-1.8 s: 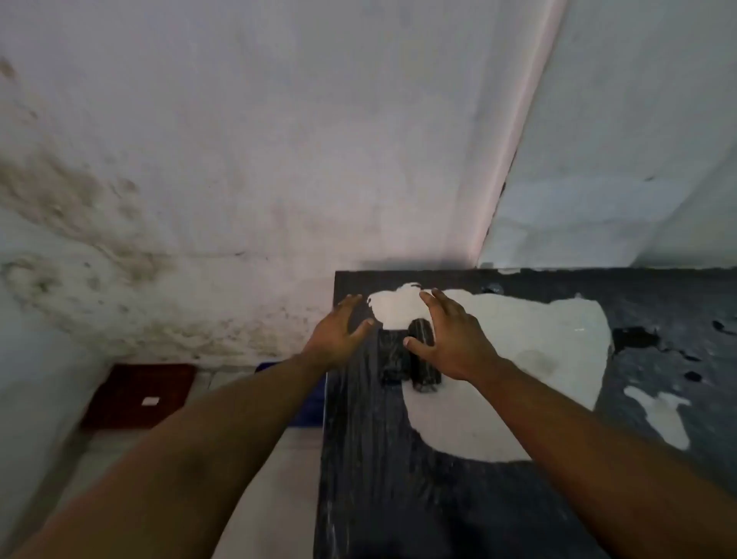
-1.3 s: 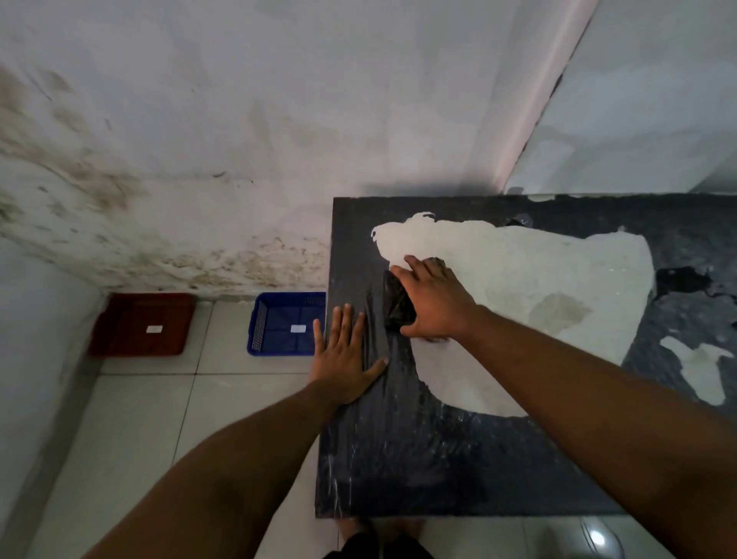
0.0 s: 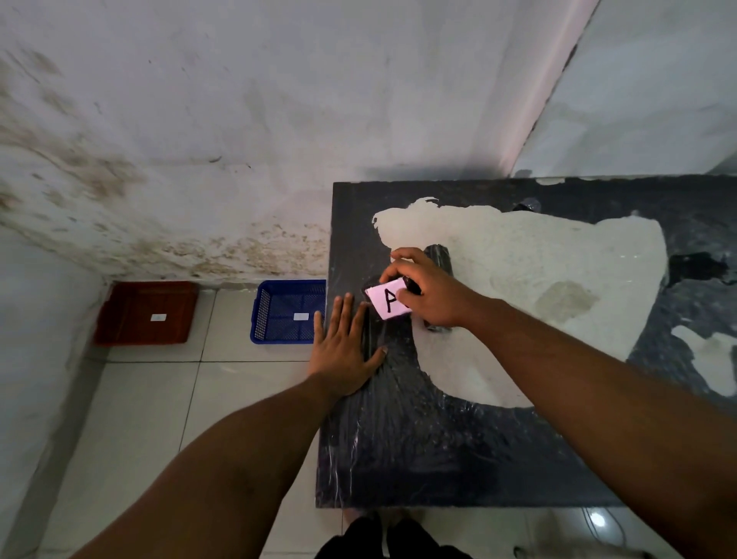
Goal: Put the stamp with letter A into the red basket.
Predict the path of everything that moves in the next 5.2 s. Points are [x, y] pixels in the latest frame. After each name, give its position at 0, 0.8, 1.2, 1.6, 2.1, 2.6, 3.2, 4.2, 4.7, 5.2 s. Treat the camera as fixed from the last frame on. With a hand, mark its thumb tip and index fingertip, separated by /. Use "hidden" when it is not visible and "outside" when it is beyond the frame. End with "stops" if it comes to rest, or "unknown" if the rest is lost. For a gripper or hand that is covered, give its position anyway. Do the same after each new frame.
black stamp with letter A label: [391, 299] [366, 300] [275, 325] [124, 349] [30, 327] [21, 265] [110, 284] [154, 299] stops
left hand: [385, 344]/[358, 301] [324, 351]/[303, 310] [213, 383]/[188, 343] [45, 410]/[32, 369] outside outside [87, 314]/[81, 297] [152, 335]/[139, 308] [129, 316]/[127, 306] [49, 279]/[55, 271]
right hand: [394, 294]/[384, 279] [369, 325]/[375, 273] [284, 351]/[280, 304] [132, 376]/[130, 327] [29, 349]/[30, 302] [21, 280]/[26, 250] [109, 293]/[114, 277] [154, 305]/[160, 294] [146, 306]/[156, 293] [71, 287]/[89, 265]

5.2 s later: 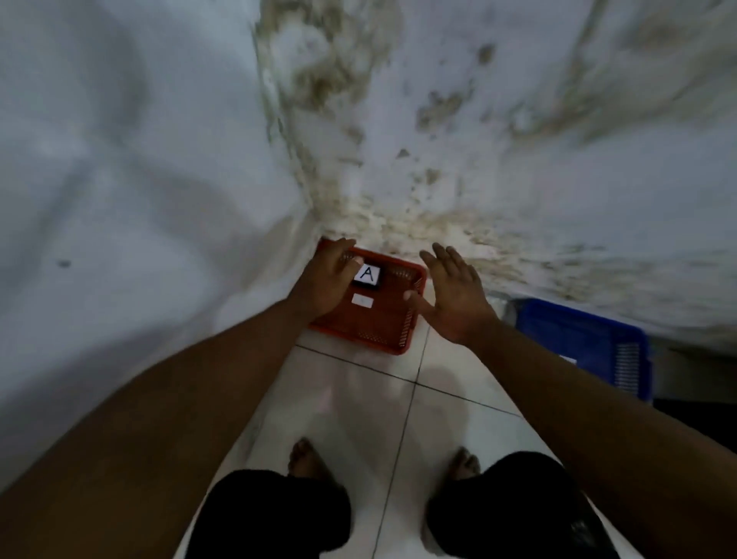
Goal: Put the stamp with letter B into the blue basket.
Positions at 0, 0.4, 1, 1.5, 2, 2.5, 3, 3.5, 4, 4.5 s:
left hand: [358, 258]/[356, 241] [532, 217]/[503, 168] outside unknown
right hand: [407, 290]/[425, 250] [662, 326]/[676, 226] unknown

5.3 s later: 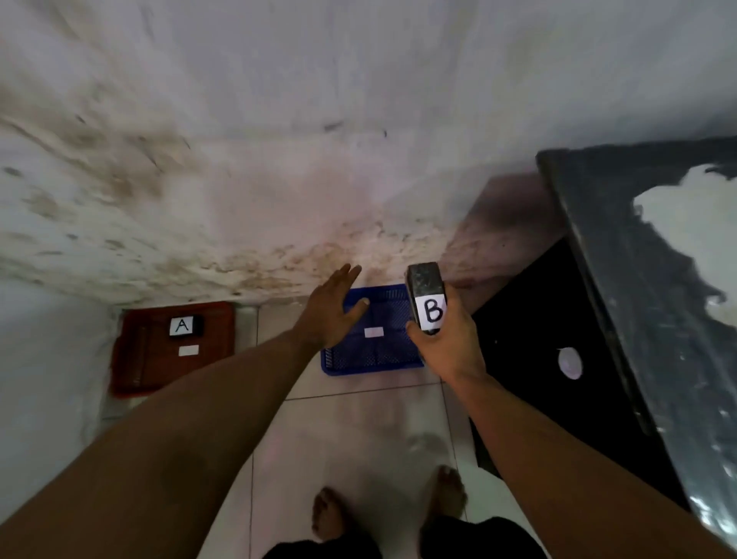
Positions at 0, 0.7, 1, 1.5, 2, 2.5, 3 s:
black stamp with letter B label: [428, 301] [390, 320] [389, 317] [389, 315] [388, 316] [391, 325] [391, 325]
left hand: [366, 299]/[356, 267] [363, 331]/[354, 309] [368, 348]/[354, 314] [368, 348]/[354, 314] [367, 343]/[352, 313] [363, 322]/[353, 299] [359, 251]/[344, 212]
right hand: [407, 325]/[432, 290] [381, 333]/[398, 311] [381, 330]/[396, 310] [381, 326]/[396, 309] [377, 322]/[397, 311] [376, 309]/[393, 285] [388, 263]/[410, 214]

